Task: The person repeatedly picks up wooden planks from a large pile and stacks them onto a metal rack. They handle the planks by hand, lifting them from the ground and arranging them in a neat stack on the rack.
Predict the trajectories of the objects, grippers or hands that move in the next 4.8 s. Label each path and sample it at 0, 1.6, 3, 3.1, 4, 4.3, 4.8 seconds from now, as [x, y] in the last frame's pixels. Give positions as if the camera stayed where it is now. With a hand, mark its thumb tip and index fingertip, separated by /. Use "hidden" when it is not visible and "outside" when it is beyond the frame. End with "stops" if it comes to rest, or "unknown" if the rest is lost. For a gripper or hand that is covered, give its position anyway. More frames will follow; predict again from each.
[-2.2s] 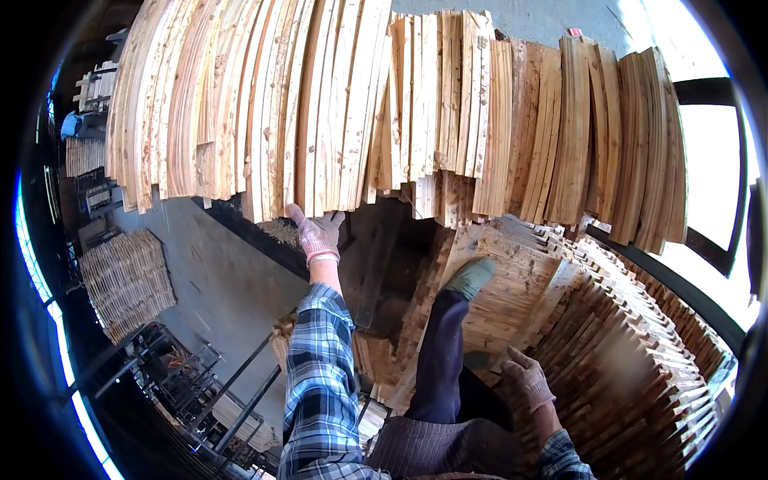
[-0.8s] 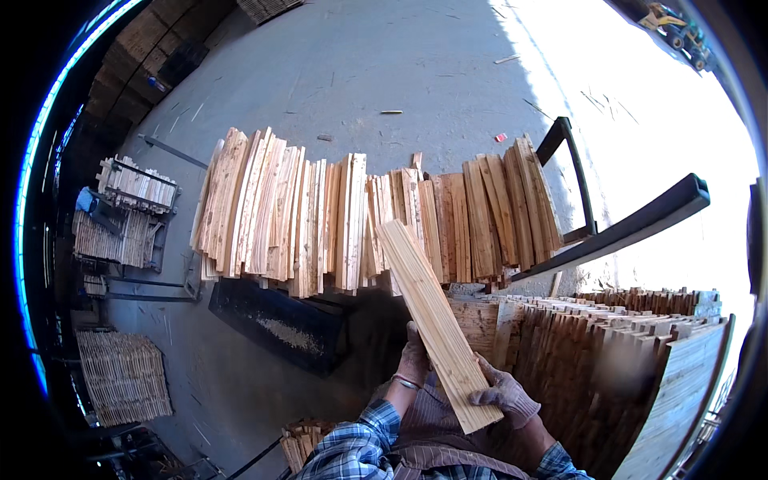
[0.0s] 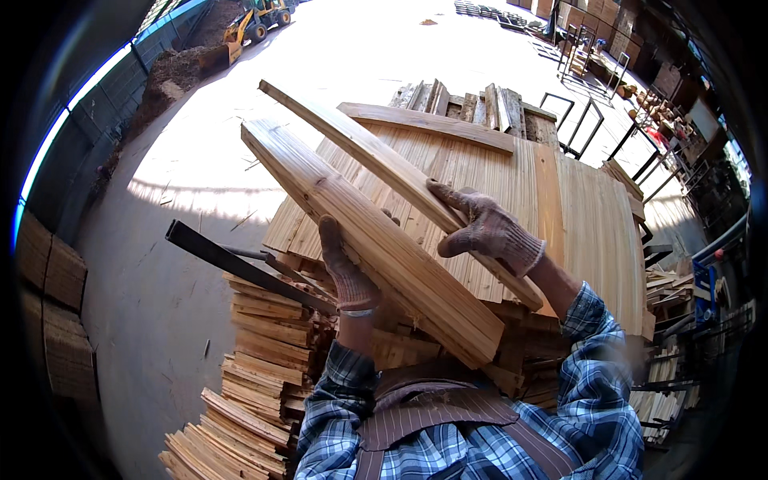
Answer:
small bundle of pale wooden planks: [374, 238] [415, 191] hidden hidden hidden hidden hidden
left hand: [325, 222]/[362, 209] [408, 180]/[388, 169] [311, 449]/[315, 457] [308, 456]/[313, 462] [313, 411]/[318, 417] [314, 406]/[319, 414] [301, 388]/[305, 395]
right hand: [443, 254]/[438, 186] [416, 176]/[425, 171] [350, 383]/[346, 370] [345, 379]/[344, 369] [330, 362]/[338, 352] [327, 364]/[332, 357] [307, 380]/[311, 370]

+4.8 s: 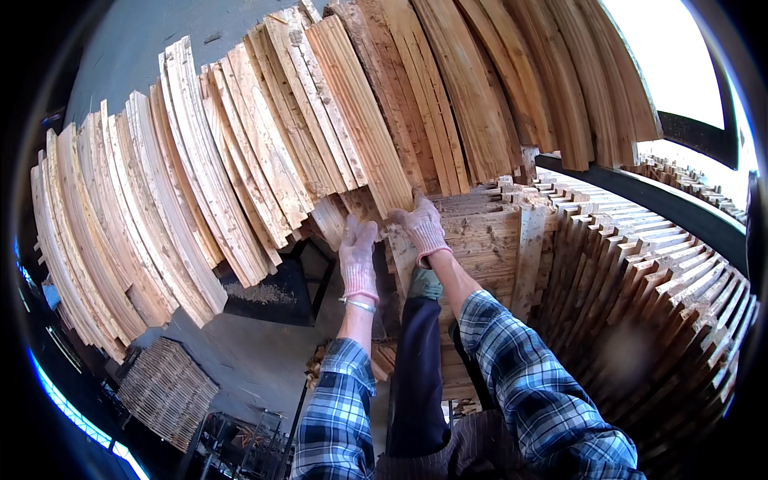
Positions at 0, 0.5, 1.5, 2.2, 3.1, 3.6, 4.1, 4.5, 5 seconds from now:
bundle of tan wooden planks: [466, 84] [466, 84] [476, 95] [487, 85] [488, 96] [514, 120] [527, 256] [532, 450] hidden
left hand: [371, 225]/[354, 219] [379, 205]/[374, 204] [433, 161]/[419, 146] [474, 164]/[442, 150] [459, 149]/[439, 131] [427, 192]/[411, 179] [429, 356]/[454, 335] outside/[444, 460] unknown
right hand: [393, 213]/[413, 196] [465, 201]/[469, 190] [504, 161]/[502, 160] [511, 161]/[524, 156] [492, 152]/[496, 151] [477, 212]/[484, 208] [491, 248]/[490, 241] [496, 389]/[484, 376] unknown

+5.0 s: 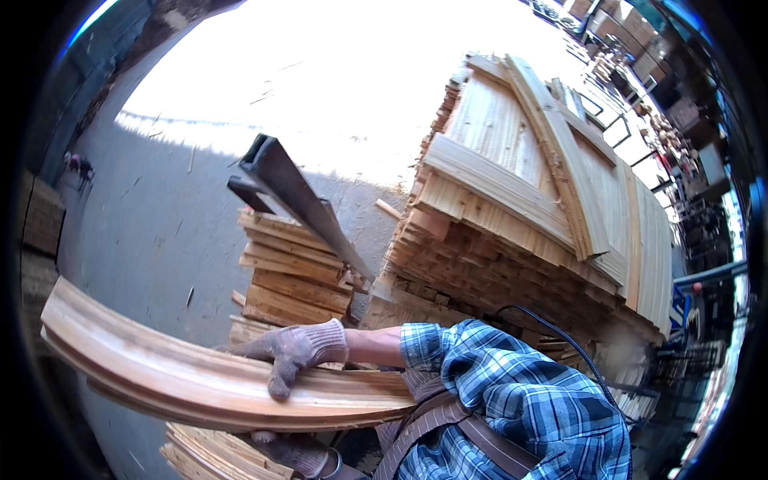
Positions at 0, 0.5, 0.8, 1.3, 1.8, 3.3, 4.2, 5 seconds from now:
bundle of tan wooden planks: [222, 378] [579, 230] [632, 205] [590, 203] [603, 207] [577, 192] [593, 200] [553, 161]
narrow wooden plank: hidden hidden hidden hidden hidden [664, 283] [627, 188] [639, 191]
left hand: [256, 439]/[241, 406] [554, 292]/[506, 243] [650, 194]/[622, 172] [598, 181]/[573, 180] [600, 181]/[585, 172] [591, 178]/[568, 155] [604, 197]/[579, 171] [626, 211]/[594, 167]
right hand: [283, 403]/[226, 358] [641, 279]/[570, 216] [650, 193]/[621, 198] [604, 202]/[598, 190] [621, 201]/[612, 196] [666, 281]/[675, 269] [645, 206]/[642, 191] [603, 162]/[592, 150]

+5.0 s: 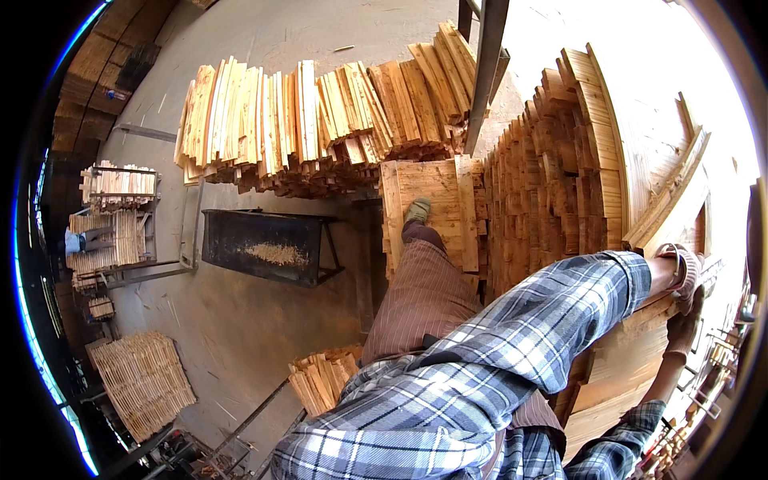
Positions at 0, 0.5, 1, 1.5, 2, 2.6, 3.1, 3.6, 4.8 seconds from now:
small bundle of pale wooden planks: [706, 211] [706, 211] [706, 211] [706, 211] [706, 211] [706, 211] [694, 225] [615, 426] [627, 425]
bundle of tan wooden planks: [672, 198] [655, 286] [662, 276] [667, 263] [666, 271] [703, 210] [652, 138] [666, 184] [642, 106]
flat wooden plank: hidden [667, 312] [645, 419] [577, 443] [576, 438] [613, 428] stops
left hand: [672, 322]/[689, 259] [675, 300]/[682, 261] [680, 301]/[685, 249] [681, 280]/[689, 242] [678, 278]/[685, 236] [717, 202]/[712, 182] [660, 124]/[660, 116] [676, 173]/[676, 153] [647, 99]/[641, 91]
right hand: [688, 297]/[690, 283] [678, 303]/[684, 293] [593, 452]/[634, 424] [553, 446]/[583, 422] [546, 444]/[580, 427] [687, 284]/[686, 288] [695, 248]/[690, 248] [594, 445]/[606, 446] [669, 162]/[671, 157]

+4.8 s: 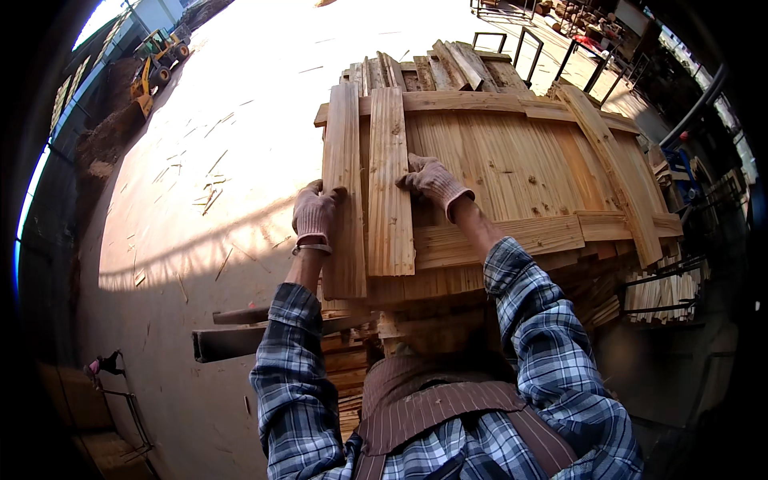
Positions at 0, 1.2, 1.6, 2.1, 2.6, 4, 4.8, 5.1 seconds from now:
small bundle of pale wooden planks: [612, 168] [612, 168] [612, 168] [620, 151] [622, 157] hidden hidden hidden
bundle of tan wooden planks: [343, 192] [331, 195] [317, 202] [304, 195] [332, 195] hidden hidden hidden
left hand: [338, 188]/[324, 186] [318, 206]/[321, 199] [295, 214]/[295, 204] [299, 206]/[290, 199] [318, 192]/[305, 188] [388, 374]/[365, 370] [451, 475]/[453, 477] [460, 459]/[463, 457]
right hand: [405, 174]/[396, 167] [377, 191]/[385, 179] [560, 159]/[570, 118] [615, 184]/[623, 156] [637, 183]/[642, 162] [431, 306]/[401, 283] [393, 366]/[386, 355] [391, 362]/[384, 355]

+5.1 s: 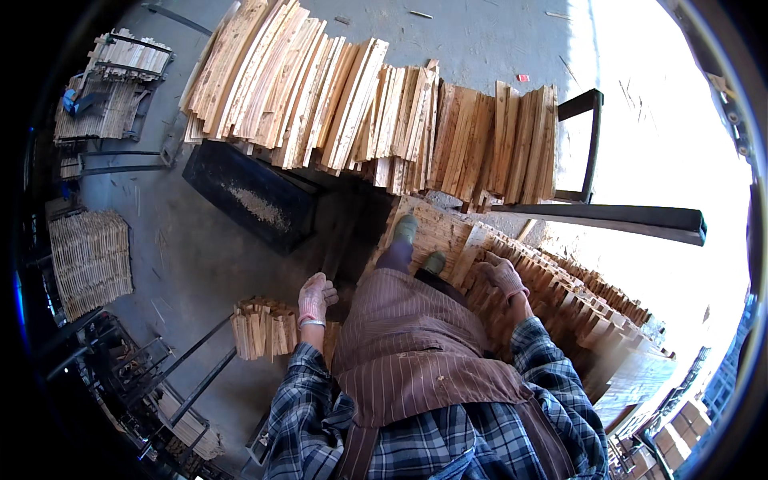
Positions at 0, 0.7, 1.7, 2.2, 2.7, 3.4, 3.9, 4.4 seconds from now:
bundle of bark-flecked wooden planks: [234, 66] [234, 66] [240, 72] [279, 69] [297, 70] [305, 93] [337, 119] [268, 318]
left hand: [322, 275]/[323, 276] [271, 256]/[269, 258] [203, 136]/[211, 138] [251, 135]/[258, 135] [275, 118]/[277, 118] [299, 151]/[304, 144] [336, 167]/[328, 164] [312, 340]/[308, 341]
right hand: [482, 265]/[486, 254] [394, 107]/[404, 98] [256, 81]/[260, 85] [315, 67]/[316, 78] [329, 68]/[334, 80] [342, 102]/[335, 81] [356, 86]/[354, 104] [233, 282]/[257, 274]

